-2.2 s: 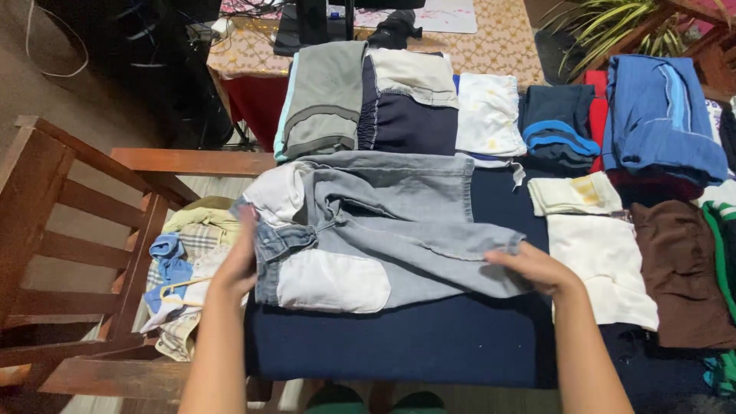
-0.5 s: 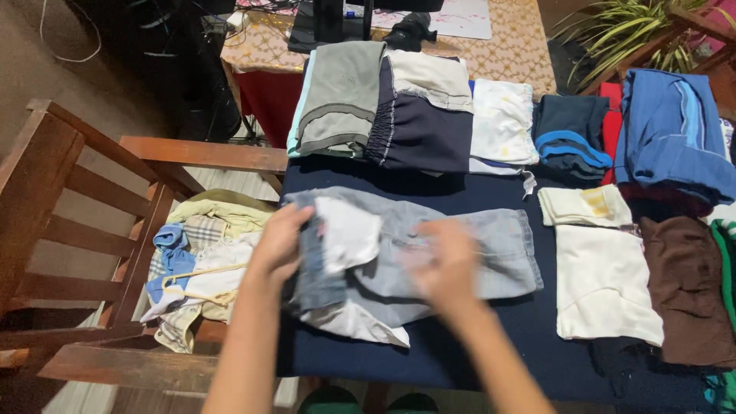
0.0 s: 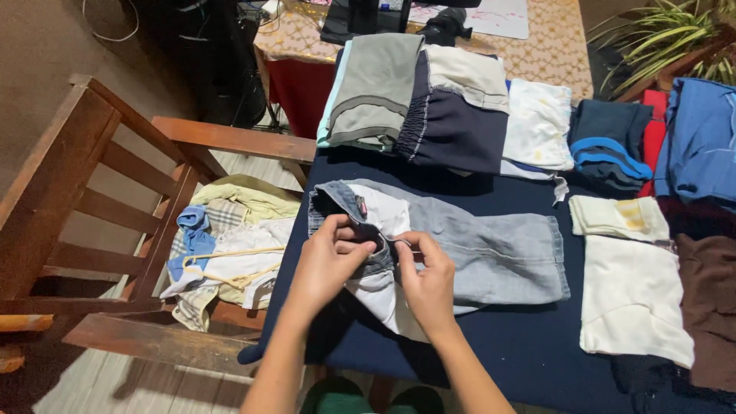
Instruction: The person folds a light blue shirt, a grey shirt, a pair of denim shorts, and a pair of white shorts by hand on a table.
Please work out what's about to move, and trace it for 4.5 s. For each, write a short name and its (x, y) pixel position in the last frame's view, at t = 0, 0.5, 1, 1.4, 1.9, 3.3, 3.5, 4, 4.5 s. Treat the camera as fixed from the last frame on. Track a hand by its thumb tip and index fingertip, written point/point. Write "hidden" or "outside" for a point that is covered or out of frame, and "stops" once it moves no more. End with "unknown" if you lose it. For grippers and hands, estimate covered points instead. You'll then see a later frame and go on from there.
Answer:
light blue denim shorts: (431, 253) (432, 253) (433, 255) (433, 254) (434, 251) (443, 255) (437, 258) (434, 254) (411, 233)
left hand: (372, 246)/(353, 222) (373, 246)/(367, 243) (366, 235)/(363, 243) (370, 236)/(364, 249) (324, 233)/(334, 237) (327, 260)/(308, 255) (319, 259)/(323, 246) (317, 250)/(314, 237) (305, 211)/(279, 212)
right hand: (400, 244)/(398, 240) (381, 250)/(382, 236) (380, 251)/(379, 241) (388, 253)/(385, 245) (379, 254)/(371, 247) (388, 238)/(392, 235) (378, 268)/(376, 253) (373, 273)/(378, 230) (527, 247)/(562, 242)

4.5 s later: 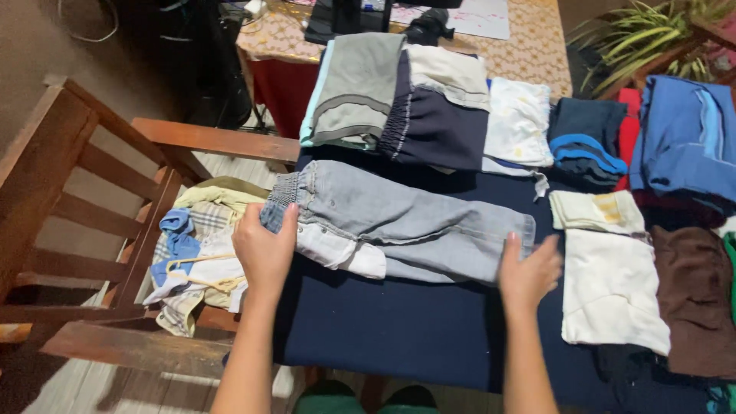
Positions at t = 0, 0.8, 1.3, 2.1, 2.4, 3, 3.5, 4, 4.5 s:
left hand: (295, 207)/(269, 209) (263, 214)/(265, 221) (291, 201)/(256, 192) (409, 294)/(407, 226) (404, 285)/(416, 237) (299, 154)/(280, 150) (301, 164)/(286, 164) (309, 167)/(316, 183) (273, 174)/(280, 185)
right hand: (513, 239)/(546, 233) (533, 267)/(538, 261) (537, 258)/(533, 242) (539, 270)/(541, 268) (550, 267)/(547, 268) (364, 235)/(381, 201) (368, 238)/(383, 207) (369, 238)/(383, 207) (444, 254)/(474, 230)

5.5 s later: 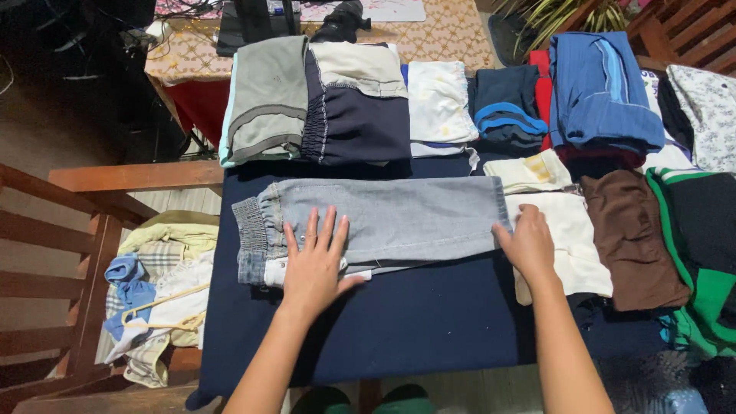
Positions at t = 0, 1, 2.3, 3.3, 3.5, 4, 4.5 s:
light blue denim shorts: (370, 225) (381, 224) (373, 224) (385, 221) (383, 212) (380, 222) (379, 226)
left hand: (367, 287)/(346, 217) (334, 231)/(317, 205) (296, 264)/(309, 230) (352, 266)/(288, 211) (353, 266)/(291, 210) (349, 271)/(287, 210) (392, 263)/(356, 201)
right hand: (497, 225)/(520, 209) (390, 259)/(395, 253) (337, 263)/(331, 252) (347, 191)/(350, 185) (347, 165)/(353, 161) (400, 228)/(403, 195) (493, 206)/(518, 202)

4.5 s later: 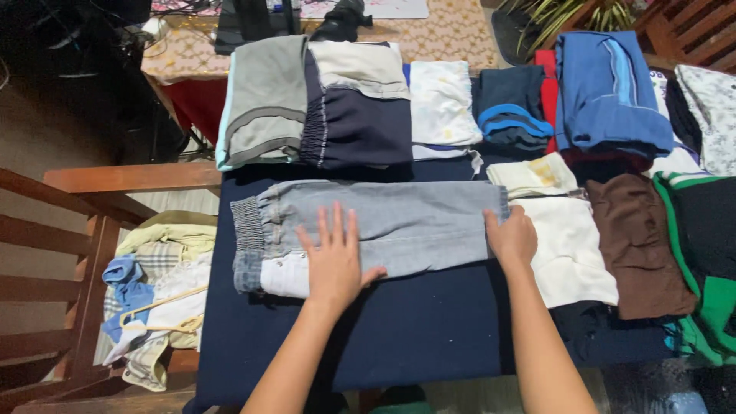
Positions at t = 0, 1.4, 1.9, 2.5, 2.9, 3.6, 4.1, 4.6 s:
light blue denim shorts: (373, 232) (327, 233) (277, 231) (265, 239) (237, 246) (257, 276) (276, 282) (364, 48)
left hand: (386, 272)/(347, 209) (367, 232)/(336, 196) (275, 236)/(279, 221) (272, 245)/(242, 222) (311, 301)/(262, 254) (238, 239)/(216, 231) (261, 259)/(240, 232) (257, 226)/(272, 220)
right hand: (490, 210)/(515, 205) (400, 241)/(424, 232) (270, 274)/(276, 230) (284, 256)/(325, 206) (306, 232)/(312, 225) (313, 246)/(323, 239) (338, 272)/(338, 258) (378, 104)/(369, 94)

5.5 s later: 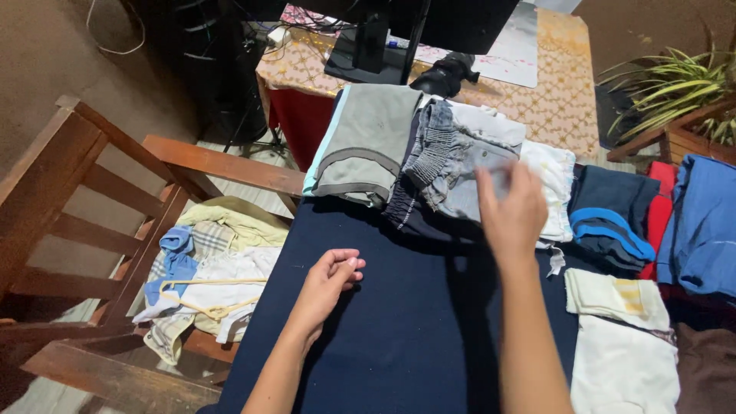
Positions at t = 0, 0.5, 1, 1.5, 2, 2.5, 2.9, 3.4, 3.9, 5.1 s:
light blue denim shorts: (469, 159) (473, 149) hidden hidden hidden hidden (452, 154) stops
white shorts: (230, 287) (230, 287) (230, 287) (230, 287) (226, 246) (28, 160) (61, 238) (85, 245) outside outside
left hand: (353, 260)/(359, 254) (319, 261)/(321, 253) (144, 284)/(152, 278) (160, 294)/(166, 291) (170, 303)/(176, 300) (182, 296)/(187, 292) (159, 263)/(209, 262) (228, 248)/(257, 238) (339, 306)/(361, 288) (425, 309)/(414, 287)
right hand: (478, 170)/(499, 172) (433, 149)/(461, 115) (213, 219)/(217, 203) (289, 254)/(290, 238) (282, 237)/(290, 231) (232, 167)/(227, 163) (240, 216)/(225, 200) (304, 269)/(302, 244) (586, 301)/(559, 265) (519, 294)/(510, 285)

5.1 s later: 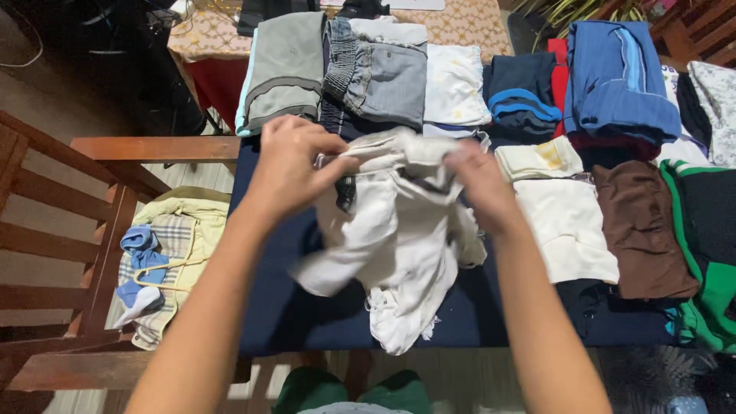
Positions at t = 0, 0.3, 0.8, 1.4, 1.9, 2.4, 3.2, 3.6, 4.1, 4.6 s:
white shorts: (397, 230) (396, 212) (375, 244) (363, 245) (359, 249) (358, 252) (370, 242) (436, 205) (353, 250) (369, 243)
left hand: (358, 165)/(347, 153) (347, 140)/(347, 139) (345, 189)/(350, 186) (360, 165)/(353, 175) (346, 163)/(344, 173) (361, 179)/(356, 199) (344, 202)/(340, 204) (298, 207)/(310, 191) (302, 232)/(281, 211) (299, 197)/(291, 184)
right hand: (447, 160)/(440, 157) (445, 141)/(443, 120) (390, 190)/(381, 188) (376, 179)/(377, 180) (386, 184)/(381, 180) (392, 190)/(389, 186) (341, 231)/(335, 221) (561, 93)/(540, 77) (443, 188)/(457, 181) (458, 204)/(456, 190)

